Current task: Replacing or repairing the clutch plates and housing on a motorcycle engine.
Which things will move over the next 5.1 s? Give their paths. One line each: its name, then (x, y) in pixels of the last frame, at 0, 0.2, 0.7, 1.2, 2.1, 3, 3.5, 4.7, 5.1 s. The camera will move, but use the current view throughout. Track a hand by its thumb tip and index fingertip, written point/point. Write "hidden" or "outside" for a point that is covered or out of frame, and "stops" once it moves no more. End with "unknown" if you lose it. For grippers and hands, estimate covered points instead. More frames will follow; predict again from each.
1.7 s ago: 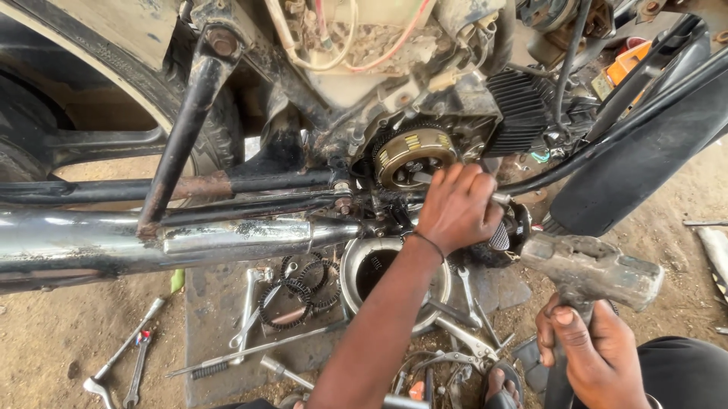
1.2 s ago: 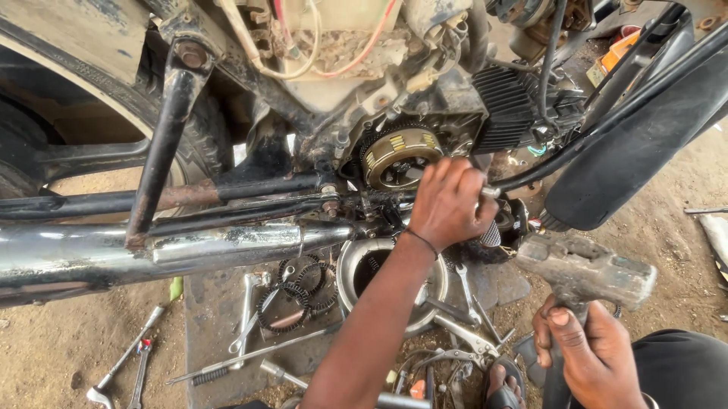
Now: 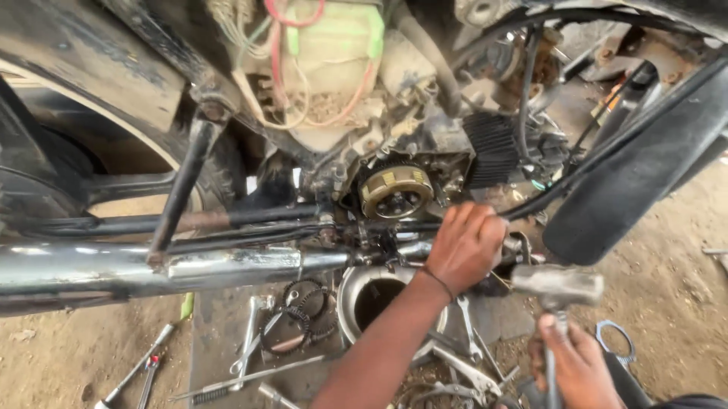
steel-handled sledge hammer: (555, 301) (530, 316) (511, 324) (520, 326) (643, 398) (539, 309) (553, 307) (610, 281) (567, 331)
steel chisel: (466, 223) (463, 212) (445, 197) (471, 216) (453, 214) (450, 209) (446, 214) (489, 224) (524, 354)
left hand: (495, 229)/(495, 227) (497, 220)/(494, 207) (457, 197)/(461, 184) (484, 229)/(492, 217) (479, 224)/(490, 207) (477, 217)/(487, 197) (468, 218)/(481, 189) (508, 246)/(533, 229) (524, 372)/(525, 360)
right hand: (548, 318)/(542, 339) (526, 336)/(518, 351) (507, 341)/(505, 362) (516, 338)/(507, 358) (630, 372)/(614, 369) (533, 316)/(525, 337) (537, 320)/(525, 334) (591, 292)/(578, 310) (547, 316)/(546, 328)

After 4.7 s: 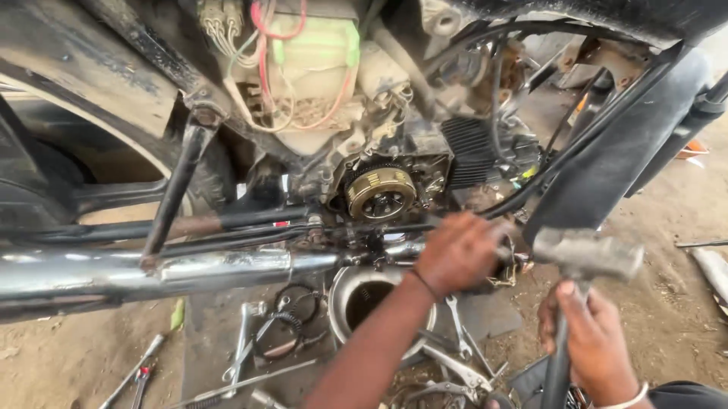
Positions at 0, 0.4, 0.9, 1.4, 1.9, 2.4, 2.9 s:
steel-handled sledge hammer: (580, 275) (550, 326) (497, 338) (480, 315) (479, 314) (468, 310) (471, 327)
steel chisel: (469, 227) (510, 350) (358, 391) (248, 350) (264, 347) (303, 336) hidden
left hand: (487, 247)/(509, 230) (509, 367)/(510, 356) (356, 407)/(359, 405) (240, 373)/(244, 365) (253, 355)/(255, 349) (303, 340)/(291, 343) (330, 349)/(339, 358)
right hand: (564, 286)/(553, 304) (531, 313)/(530, 325) (486, 342)/(490, 351) (461, 325)/(461, 311) (457, 326)/(456, 319) (453, 329)/(461, 320) (465, 318)/(468, 299)

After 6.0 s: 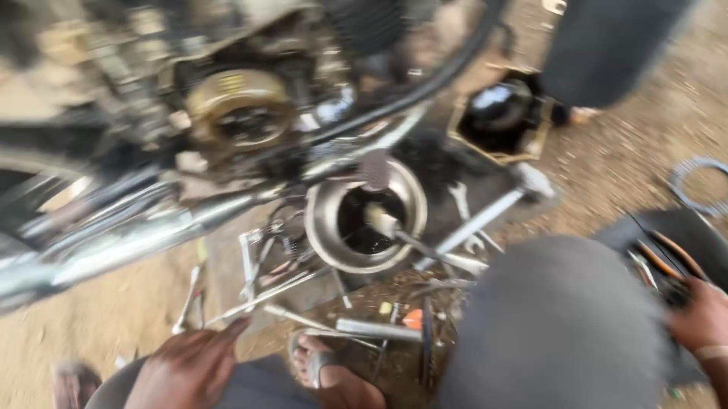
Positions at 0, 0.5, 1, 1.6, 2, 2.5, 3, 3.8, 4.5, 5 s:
square clutch lifter plate with bearing: (673, 291) (709, 217) (415, 287) (362, 284) (370, 286) (373, 301) (370, 302) (386, 315) (407, 335) (402, 317)
oily engine clutch cover: (502, 116) (502, 116) (502, 116) (502, 116) (511, 92) (482, 137) (480, 152) (489, 141) (512, 149) (512, 149)
left hand: (222, 353)/(234, 319) (280, 327)/(291, 299) (398, 321)/(398, 309) (345, 301)/(340, 303) (351, 302)/(346, 301) (355, 310)/(348, 300) (351, 315)/(346, 305) (364, 326)/(355, 313) (376, 341)/(370, 330) (369, 329)/(363, 325)
right hand: (672, 307)/(686, 287) (708, 254)/(693, 180) (420, 327)/(394, 249) (467, 178)/(479, 139) (488, 155)/(506, 122) (448, 196)/(453, 185) (484, 179)/(504, 182) (471, 182)/(472, 181) (466, 187)/(474, 190) (476, 193)/(481, 190)

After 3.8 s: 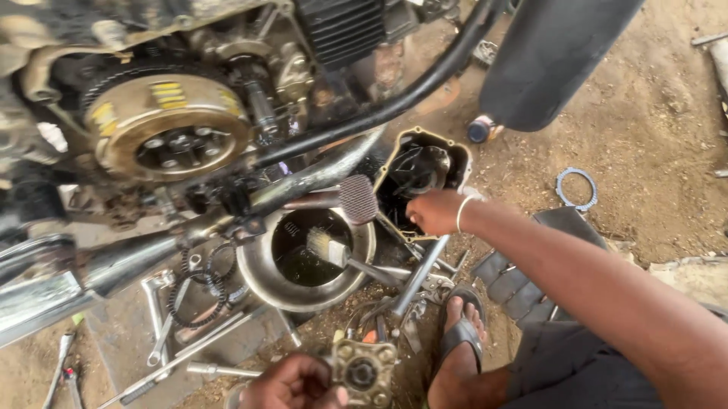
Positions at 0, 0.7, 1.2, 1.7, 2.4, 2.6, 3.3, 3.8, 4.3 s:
square clutch lifter plate with bearing: (362, 371) (392, 392) (389, 376) (380, 381) (372, 380) (374, 383) (214, 324) (121, 352) (122, 352)
oily engine clutch cover: (423, 180) (429, 196) stops
clutch coil spring: hidden hidden hidden hidden hidden hidden (292, 249) (222, 188) (209, 177)
left hand: (341, 390)/(328, 376) (360, 406)/(351, 394) (356, 396)/(347, 392) (351, 408)/(342, 398) (344, 404)/(337, 396) (345, 405)/(340, 398) (205, 368)/(210, 368) (107, 394)/(115, 396) (104, 395)/(115, 394)
right hand: (416, 220)/(415, 219) (408, 223)/(413, 224) (416, 227)/(418, 223) (422, 231)/(429, 236) (429, 230)/(435, 235) (433, 230)/(443, 236) (345, 288)/(308, 239) (250, 245)/(247, 199) (242, 238)/(257, 186)

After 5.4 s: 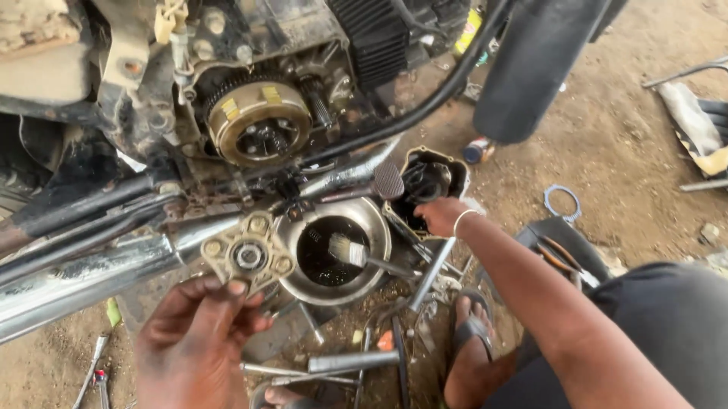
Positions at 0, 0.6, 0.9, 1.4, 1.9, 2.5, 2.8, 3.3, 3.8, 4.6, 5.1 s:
square clutch lifter plate with bearing: (248, 256) (293, 275) (289, 279) (288, 267) (105, 240) (134, 237) (131, 235) (148, 235) (196, 240) (201, 241) (206, 241)
clutch coil spring: hidden hidden hidden hidden (266, 179) (247, 166) (240, 161) (230, 153) stops
left hand: (234, 288)/(230, 288) (272, 315)/(265, 297) (273, 313)/(270, 306) (274, 299)/(269, 303) (95, 297)/(97, 288) (126, 289)/(128, 281) (106, 294)/(113, 282) (137, 272)/(129, 270) (170, 284)/(165, 278) (177, 292)/(169, 282) (179, 282)/(175, 273)
right hand: (434, 223)/(416, 214) (414, 231)/(416, 229) (423, 235)/(426, 234) (437, 216)/(431, 200) (276, 200)/(281, 185) (253, 182)/(262, 173) (321, 230)/(339, 216) (423, 227)/(415, 221) (418, 232)/(422, 233) (423, 227)/(432, 231) (423, 229)/(424, 225)

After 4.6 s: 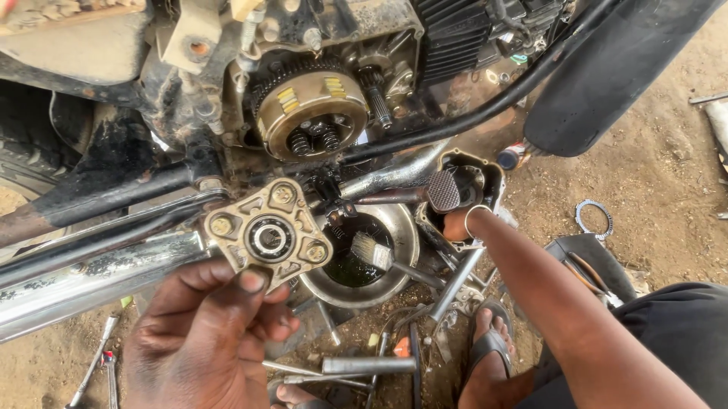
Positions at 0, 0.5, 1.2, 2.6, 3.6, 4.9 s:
square clutch lifter plate with bearing: (270, 236) (284, 239) (263, 216) (303, 222) (303, 234) (309, 253)
clutch coil spring: hidden hidden (376, 162) (341, 130) stops
left hand: (244, 288)/(236, 278) (255, 281)/(249, 270) (244, 257)/(242, 254) (273, 262)/(274, 254) (281, 269)/(276, 264) (293, 283)/(289, 283)
right hand: (454, 234)/(462, 239) (455, 237)/(455, 232) (387, 177)/(388, 148) (456, 235)/(453, 232) (444, 233)/(450, 233) (454, 243)/(458, 244)

